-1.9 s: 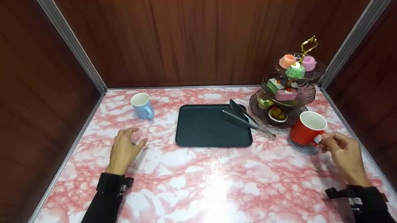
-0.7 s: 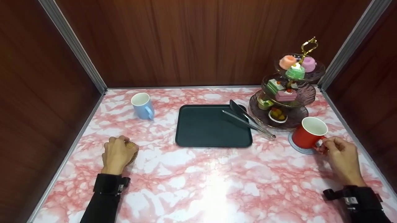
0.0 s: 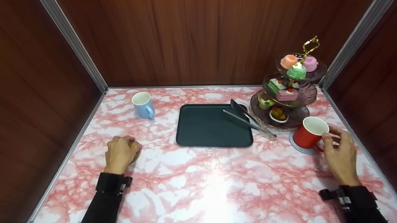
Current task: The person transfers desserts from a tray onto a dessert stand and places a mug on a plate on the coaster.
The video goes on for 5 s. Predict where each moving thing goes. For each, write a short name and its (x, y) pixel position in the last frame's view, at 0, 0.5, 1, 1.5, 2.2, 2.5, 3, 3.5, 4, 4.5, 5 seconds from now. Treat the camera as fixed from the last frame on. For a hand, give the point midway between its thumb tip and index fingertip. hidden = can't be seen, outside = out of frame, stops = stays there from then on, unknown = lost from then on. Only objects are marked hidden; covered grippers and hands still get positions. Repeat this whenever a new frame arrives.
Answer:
round woven coaster: (132, 154) (137, 152) (143, 153) (154, 155) (172, 158) (178, 159) (184, 161) (192, 163) (204, 165) (213, 165) (222, 163)
left hand: (141, 140) (147, 140) (152, 142) (162, 143) (181, 148) (184, 150) (189, 150) (197, 152) (206, 153) (212, 154) (219, 155)
right hand: (330, 130) (325, 126) (313, 125) (296, 125) (271, 130) (262, 133) (246, 140) (232, 150) (225, 160) (224, 165) (230, 165)

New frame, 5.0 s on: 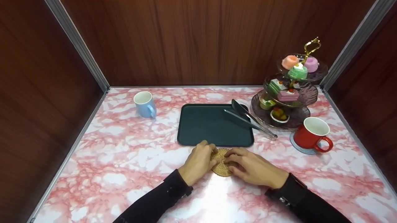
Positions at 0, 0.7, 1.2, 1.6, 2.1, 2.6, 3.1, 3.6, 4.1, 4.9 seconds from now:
round woven coaster: (223, 162) (236, 160) (249, 160) (258, 159) (266, 156) (269, 155) stops
left hand: (220, 154) (232, 162) (243, 166) (248, 167) (243, 161) (227, 143) (204, 125) (185, 113) (168, 107) (144, 100)
right hand: (231, 164) (244, 161) (256, 160) (264, 158) (272, 155) (273, 153) (271, 145) (269, 139) (263, 135) (249, 131)

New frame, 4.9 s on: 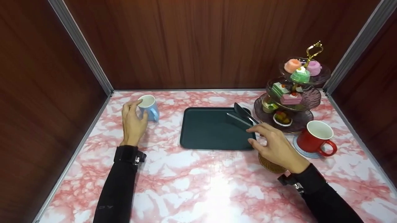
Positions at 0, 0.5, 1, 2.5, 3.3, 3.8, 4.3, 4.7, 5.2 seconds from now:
light blue mug: (148, 108) (148, 108) (148, 107) (153, 113) (158, 113) (165, 112) (177, 113) (186, 116) (193, 119)
left hand: (147, 104) (144, 104) (149, 106) (157, 115) (163, 116) (170, 116) (180, 118) (189, 122) (196, 126)
right hand: (252, 135) (243, 135) (239, 137) (227, 134) (220, 132) (216, 130) (213, 128) (209, 128) (204, 132)

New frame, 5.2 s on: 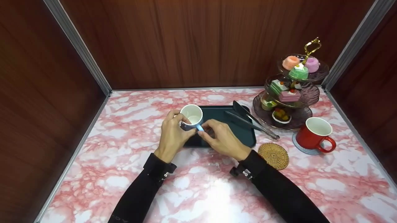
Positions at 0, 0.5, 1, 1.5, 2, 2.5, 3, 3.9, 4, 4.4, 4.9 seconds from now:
light blue mug: (192, 118) (195, 119) (198, 120) (204, 123) (211, 125) (219, 127) (229, 127) (244, 129) (245, 129) (252, 129) (260, 132)
left hand: (195, 124) (199, 126) (202, 127) (207, 125) (211, 124) (209, 125) (200, 126) (184, 124) (182, 124) (175, 123) (165, 123)
right hand: (203, 130) (206, 132) (210, 133) (218, 134) (226, 136) (235, 137) (244, 138) (260, 138) (261, 138) (268, 139) (278, 140)

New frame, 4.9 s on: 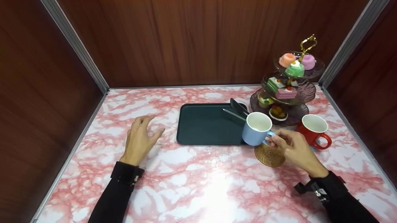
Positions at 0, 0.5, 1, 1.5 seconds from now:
light blue mug: (257, 129) (265, 132) (271, 138) (272, 143)
left hand: (162, 121) (154, 121) (146, 121) (144, 120)
right hand: (275, 137) (284, 140) (291, 146) (293, 150)

